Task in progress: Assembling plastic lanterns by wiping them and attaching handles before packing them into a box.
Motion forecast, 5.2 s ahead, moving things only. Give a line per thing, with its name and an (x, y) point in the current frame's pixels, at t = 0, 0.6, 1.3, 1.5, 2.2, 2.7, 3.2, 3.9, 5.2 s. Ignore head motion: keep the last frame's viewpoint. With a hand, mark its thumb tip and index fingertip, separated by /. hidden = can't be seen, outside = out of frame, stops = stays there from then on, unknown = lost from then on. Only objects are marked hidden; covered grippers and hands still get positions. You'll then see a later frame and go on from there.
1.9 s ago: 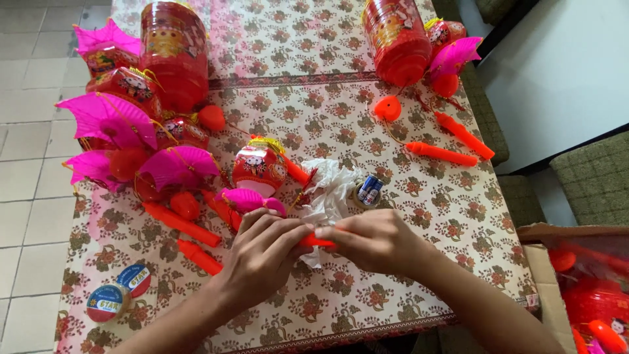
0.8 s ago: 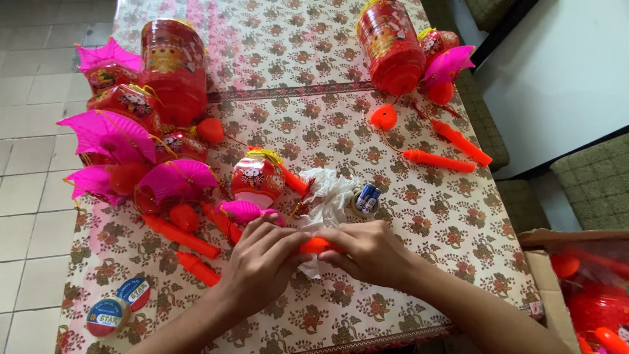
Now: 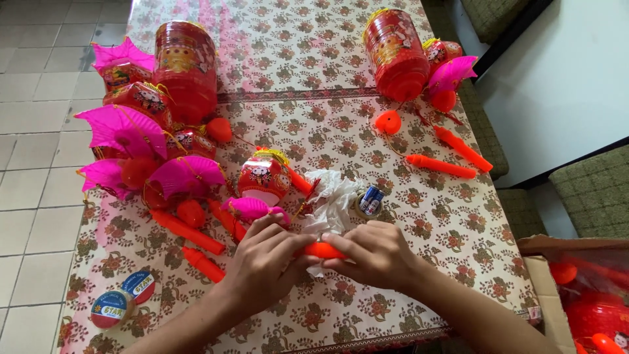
small red lantern with pink roof: (263, 184) (263, 184) (263, 184) (263, 184) (263, 184) (263, 184) (263, 184) (272, 193) (316, 221)
orange plastic lantern handle: (324, 250) (327, 249) (323, 244) (317, 239) (325, 243) (319, 246) (321, 246) (354, 216) (350, 206)
left hand: (320, 260)/(313, 244) (316, 252)/(320, 249) (310, 250)/(307, 238) (304, 245)/(297, 231) (303, 253)/(301, 239) (306, 255)/(300, 235) (300, 252)/(306, 245) (241, 226)/(262, 177) (301, 234)/(304, 212)
right hand: (324, 264)/(326, 241) (328, 253)/(318, 246) (334, 258)/(330, 229) (332, 253)/(338, 230) (354, 242)/(349, 245) (343, 253)/(337, 241) (322, 259)/(324, 234) (363, 220)/(360, 226) (340, 237)/(325, 208)

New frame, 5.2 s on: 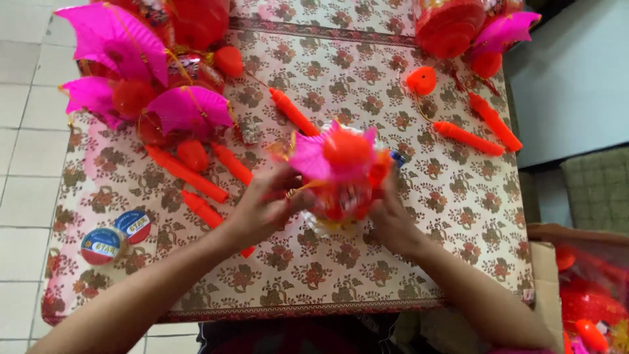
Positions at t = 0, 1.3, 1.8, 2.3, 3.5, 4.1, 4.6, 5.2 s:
small red lantern with pink roof: (336, 182) (431, 154) outside (615, 311) outside outside outside outside
orange plastic lantern handle: (379, 171) (507, 152) outside outside outside outside outside outside
crumpled white tissue: (314, 222) (314, 222) (408, 237) (542, 259) outside outside outside (616, 319)
left hand: (323, 194)/(328, 171) (328, 225)/(331, 183) unknown
right hand: (365, 203)/(349, 169) (438, 201)/(454, 155) outside/(607, 337) outside/(598, 323) outside (538, 344)/outside outside outside

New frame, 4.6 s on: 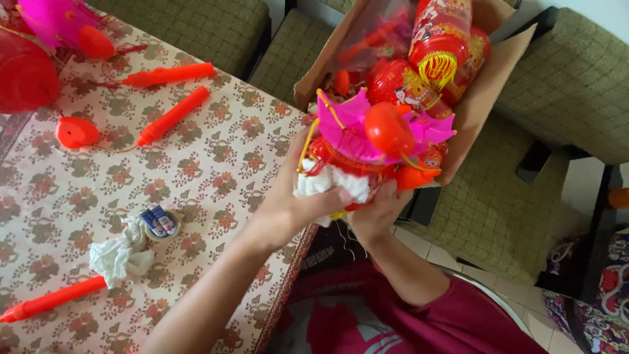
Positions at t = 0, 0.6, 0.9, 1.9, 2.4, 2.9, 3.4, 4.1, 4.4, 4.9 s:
small red lantern with pink roof: (356, 152) (355, 136) (360, 138) (344, 131) (351, 110) (338, 144) (321, 150) (347, 140) (331, 151) (352, 156)
orange plastic lantern handle: (415, 177) (414, 155) (423, 155) (391, 168) (394, 151) (381, 192) (353, 204) (404, 140) (370, 179) (397, 187)
crumpled white tissue: (330, 185) (325, 170) (308, 155) (327, 170) (336, 177) (330, 191) (314, 199) (349, 197) (310, 189) (284, 174)
left hand: (345, 187)/(329, 127) (341, 176)/(321, 132) (322, 157)/(333, 142) (302, 156)/(299, 135) (336, 174)/(325, 169) (334, 176)/(298, 158) (330, 190)/(292, 129) (352, 201)/(308, 113) (331, 174)/(306, 117) (270, 168)/(284, 141)
right hand: (371, 177)/(387, 162) (388, 157)/(405, 132) (396, 160)/(411, 140) (363, 150)/(359, 155) (358, 149)/(363, 149) (352, 182)/(355, 161) (341, 208)/(348, 145) (391, 159)/(392, 115) (348, 185)/(358, 154) (380, 192)/(372, 168)

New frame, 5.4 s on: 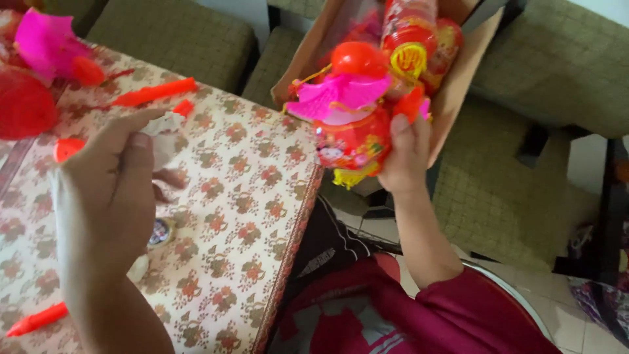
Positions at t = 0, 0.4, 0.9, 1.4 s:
small red lantern with pink roof: (349, 126) (410, 74) (348, 79) (316, 92)
orange plastic lantern handle: (409, 107) (476, 70) (367, 84) (328, 97)
crumpled white tissue: (165, 138) (298, 143) (324, 92) (281, 110)
left hand: (140, 138)/(164, 112) (312, 134)/(302, 103) (340, 85)/(330, 75) (294, 124)/(286, 118)
right hand: (403, 119)/(384, 89) (461, 83)/(441, 57) (353, 95)/(369, 76) (315, 100)/(333, 72)

